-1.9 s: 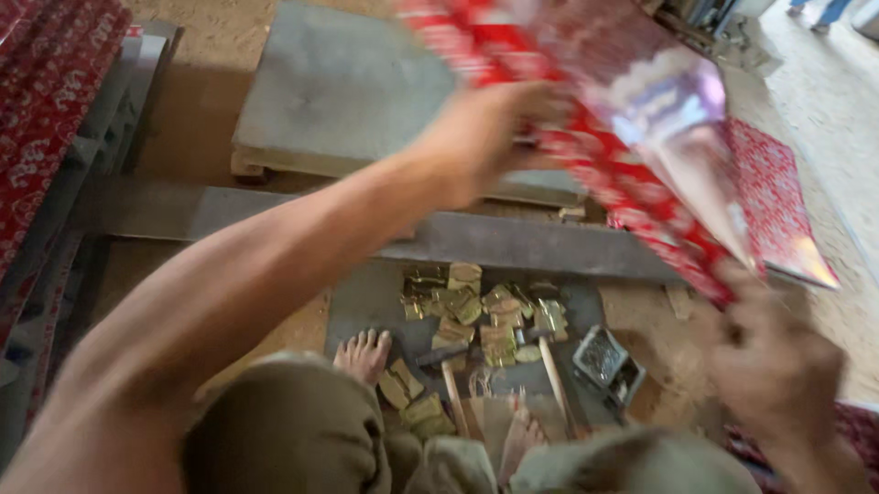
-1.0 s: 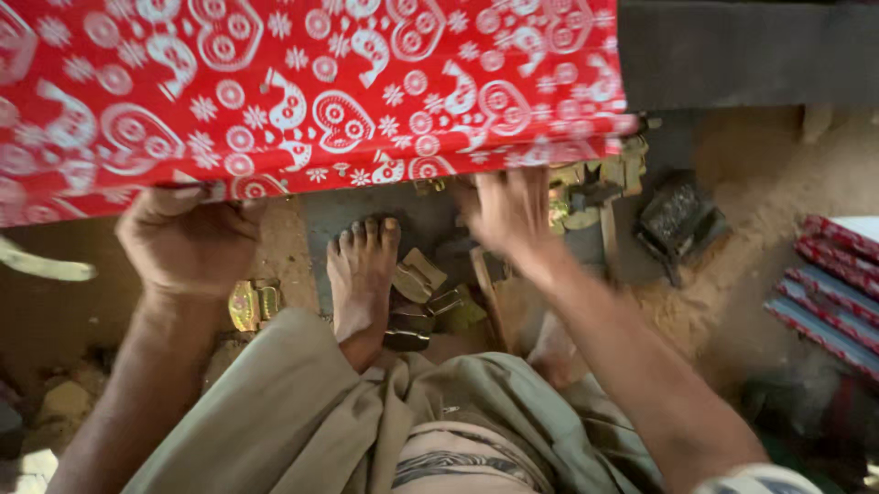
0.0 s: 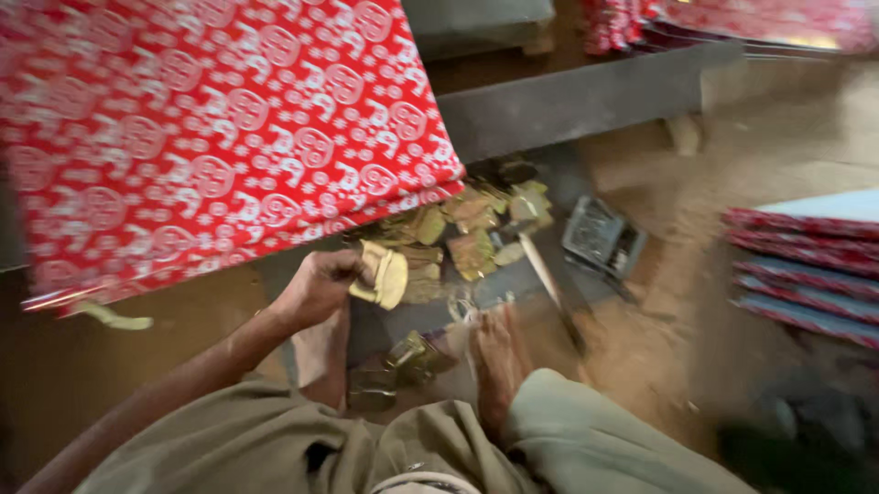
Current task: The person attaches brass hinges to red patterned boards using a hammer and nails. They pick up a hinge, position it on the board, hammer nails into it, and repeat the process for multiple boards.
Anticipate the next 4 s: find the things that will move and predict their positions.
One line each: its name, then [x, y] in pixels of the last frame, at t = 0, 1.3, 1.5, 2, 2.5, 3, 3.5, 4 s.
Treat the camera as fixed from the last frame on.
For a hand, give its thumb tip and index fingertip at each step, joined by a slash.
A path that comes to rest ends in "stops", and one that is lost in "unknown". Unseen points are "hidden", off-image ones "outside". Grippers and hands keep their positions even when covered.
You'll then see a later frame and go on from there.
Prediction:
red patterned board: [227, 130] [227, 130] [282, 137] [280, 139] [274, 155] [269, 156] [245, 160] [245, 177]
brass hinge plate: [382, 274] [391, 148] [379, 148] [374, 152] [374, 155] [376, 154] [378, 153] [384, 162]
hammer with pale wooden handle: [547, 285] [547, 285] [547, 285] [527, 232] [509, 201] [495, 210] [506, 259] [506, 259]
left hand: [362, 285]/[371, 281] [396, 172]/[387, 113] [401, 208]/[388, 134] [408, 235]/[405, 167] [404, 236]/[404, 169] [412, 233]/[405, 169] [372, 189]/[359, 142] [371, 189]/[368, 159]
right hand: [762, 140]/[774, 137] [588, 246]/[598, 241] [559, 251]/[570, 246] [521, 244]/[527, 234] [495, 211]/[496, 210] [488, 222]/[487, 218] [559, 261]/[563, 260] [587, 258]/[594, 251]

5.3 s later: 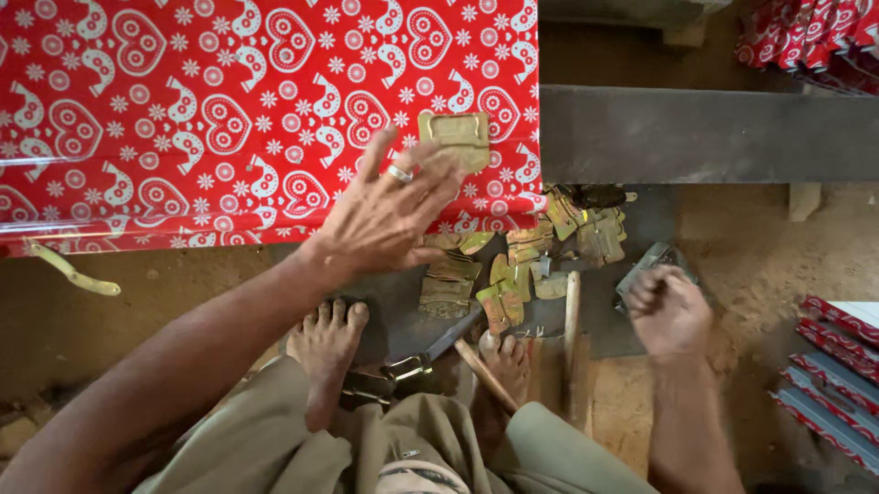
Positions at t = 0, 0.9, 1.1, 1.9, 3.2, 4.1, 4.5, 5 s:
red patterned board: [268, 121] [314, 76] [319, 77] [264, 103] [163, 66] stops
brass hinge plate: [455, 141] [504, 12] [509, 15] [448, 117] [465, 126] stops
hammer with brown wooden handle: [481, 369] [481, 369] [481, 369] [481, 369] [554, 183] [541, 183] [570, 197] outside
left hand: [441, 245]/[456, 167] [390, 133]/[469, 30] [396, 127]/[462, 30] [421, 195]/[451, 147] [444, 155]/[456, 150] [450, 155]/[458, 147] [458, 168]/[456, 153] [447, 158]/[450, 150]
right hand: [662, 281]/[659, 279] [458, 152]/[466, 120] [453, 144]/[458, 106] [520, 348]/[525, 332] [565, 238]/[584, 240] [566, 243]/[583, 239] [593, 259]/[588, 264] [768, 274]/[782, 259]

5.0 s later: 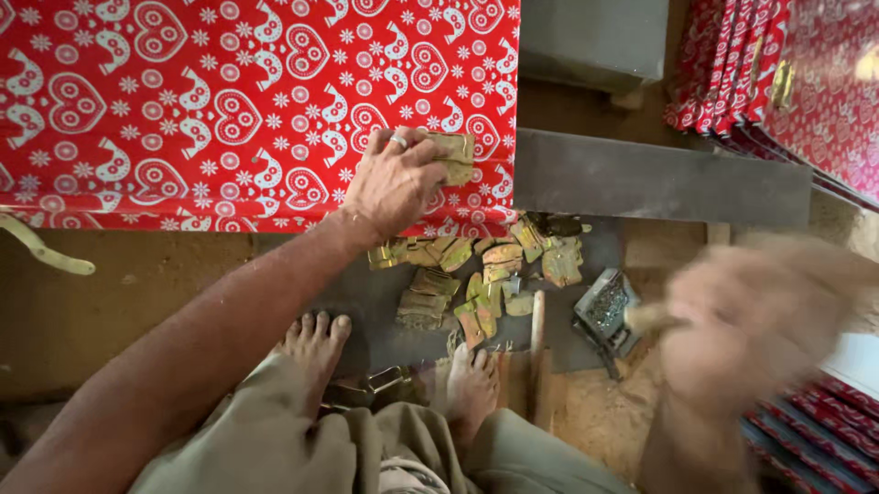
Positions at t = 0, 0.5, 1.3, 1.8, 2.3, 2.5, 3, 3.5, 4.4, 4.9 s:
red patterned board: [258, 113] [258, 113] [258, 113] [258, 113] [258, 113] [258, 113] [258, 113] [323, 133] [293, 131] [278, 150]
brass hinge plate: [449, 158] [448, 156] [448, 154] [442, 156] [442, 156] [442, 156] [442, 156] [462, 147] [472, 153] [460, 160]
hammer with brown wooden handle: [769, 299] [789, 283] [518, 273] [459, 369] [459, 369] [459, 369] [459, 369] [459, 369] [459, 369] [470, 355]
left hand: [435, 188]/[438, 181] [436, 179]/[439, 179] [440, 182]/[438, 170] [416, 179]/[414, 152] [416, 178]/[413, 156] [416, 167]/[414, 150] [418, 160]/[415, 147] [377, 195]/[410, 165] [393, 218]/[421, 178] [378, 222]/[406, 191]
right hand: [685, 286]/[694, 275] [633, 259]/[642, 246] [509, 307]/[511, 304] [506, 351]/[500, 340] [481, 327]/[475, 328] [472, 334]/[466, 328] [465, 345]/[456, 339] [476, 288]/[471, 278] [482, 337]/[490, 320] [493, 379]/[502, 367]

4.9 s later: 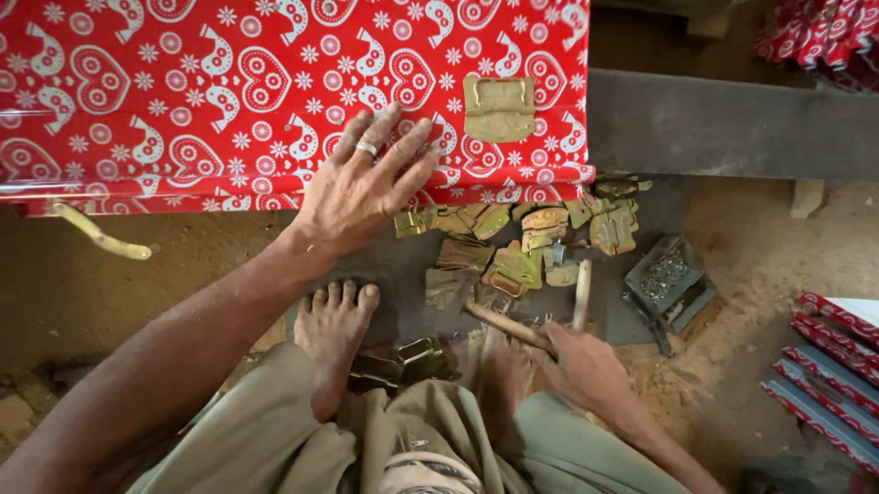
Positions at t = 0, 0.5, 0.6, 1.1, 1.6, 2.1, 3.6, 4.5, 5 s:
red patterned board: [295, 99] [295, 99] [295, 99] [295, 99] [295, 99] [295, 99] [307, 54] [385, 37] [380, 56]
brass hinge plate: [499, 108] [499, 108] [499, 108] [499, 108] [499, 108] [499, 108] [501, 108] outside outside
hammer with brown wooden handle: [508, 327] [559, 186] [536, 175] [576, 163] [568, 175] [595, 146] [488, 351] stops
left hand: [406, 184]/[436, 148] [468, 208]/[471, 97] [467, 207]/[471, 96] [470, 206]/[470, 95] [472, 201]/[470, 91] [470, 199]/[469, 88] [496, 108]/[493, 78] [472, 130]/[577, 38] [475, 136]/[572, 31]
right hand: [533, 352]/[544, 339] [567, 236]/[576, 226] [560, 226]/[570, 220] [576, 221]/[585, 217] [588, 222]/[573, 237] [598, 207]/[602, 212] [560, 320]/[536, 319] [531, 205]/[523, 212] [532, 163]/[533, 132]

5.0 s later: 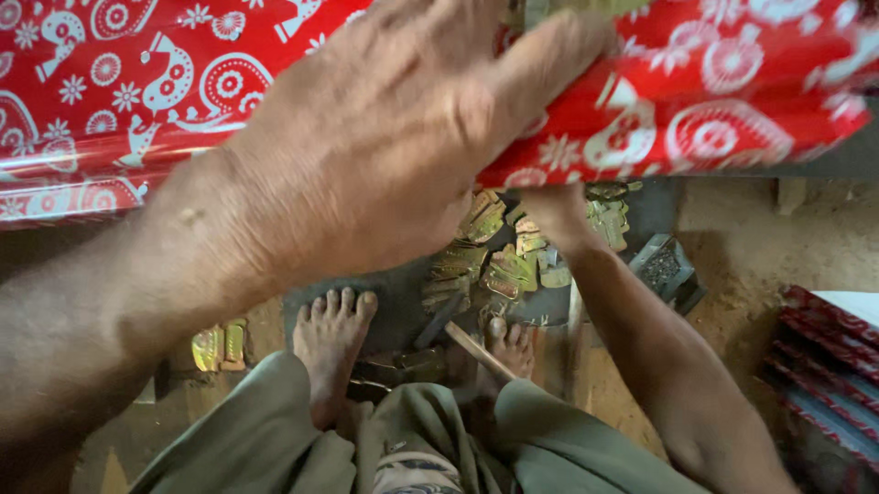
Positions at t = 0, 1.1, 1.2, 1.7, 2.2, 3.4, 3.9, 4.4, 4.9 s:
red patterned board: [371, 75] [277, 128] stops
brass hinge plate: [577, 8] [460, 154] stops
hammer with brown wooden handle: [477, 351] [564, 235] [577, 193] [537, 190] [539, 182] [638, 199] [657, 191] outside hidden
left hand: [463, 151]/[548, 56] [468, 236]/[454, 143] [471, 237]/[455, 149] [473, 237]/[458, 148] [466, 234]/[453, 145] [454, 232]/[443, 145] [462, 232]/[444, 138] stops
right hand: [521, 169]/[522, 140] [580, 294]/[586, 291] [589, 261]/[598, 257] [575, 240]/[589, 238] [566, 244]/[580, 243] [605, 228]/[609, 242] [627, 233]/[623, 237] [810, 286]/[783, 257] [791, 279]/[759, 260]

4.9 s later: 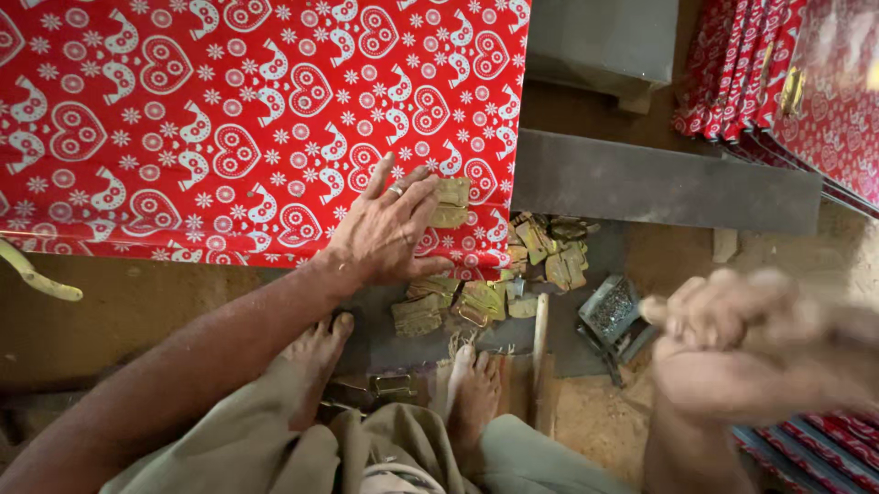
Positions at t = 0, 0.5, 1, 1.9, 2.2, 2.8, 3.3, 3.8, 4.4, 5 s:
red patterned board: [258, 130] [258, 130] [298, 153] [418, 87] [335, 87] [267, 74] stops
brass hinge plate: [445, 202] [445, 202] [455, 193] [713, 12] [577, 114] [505, 137] stops
hammer with brown wooden handle: [810, 322] [495, 360] [472, 367] [472, 367] [472, 367] [539, 337] [591, 112] [602, 106] [616, 124] outside
left hand: [447, 268]/[434, 186] [431, 281]/[432, 196] [411, 256]/[453, 219] [596, 92]/outside [558, 187]/[601, 118] [493, 166]/[518, 123] [469, 202]/[495, 165] stops
right hand: [709, 323]/[687, 307] [501, 389]/[512, 390] [512, 347]/[504, 340] [479, 187]/[472, 163] [530, 270]/[523, 249] [566, 378]/[573, 361] [597, 200]/[612, 191] [600, 197]/[616, 185] [625, 200]/[587, 238] [668, 240]/[650, 223]

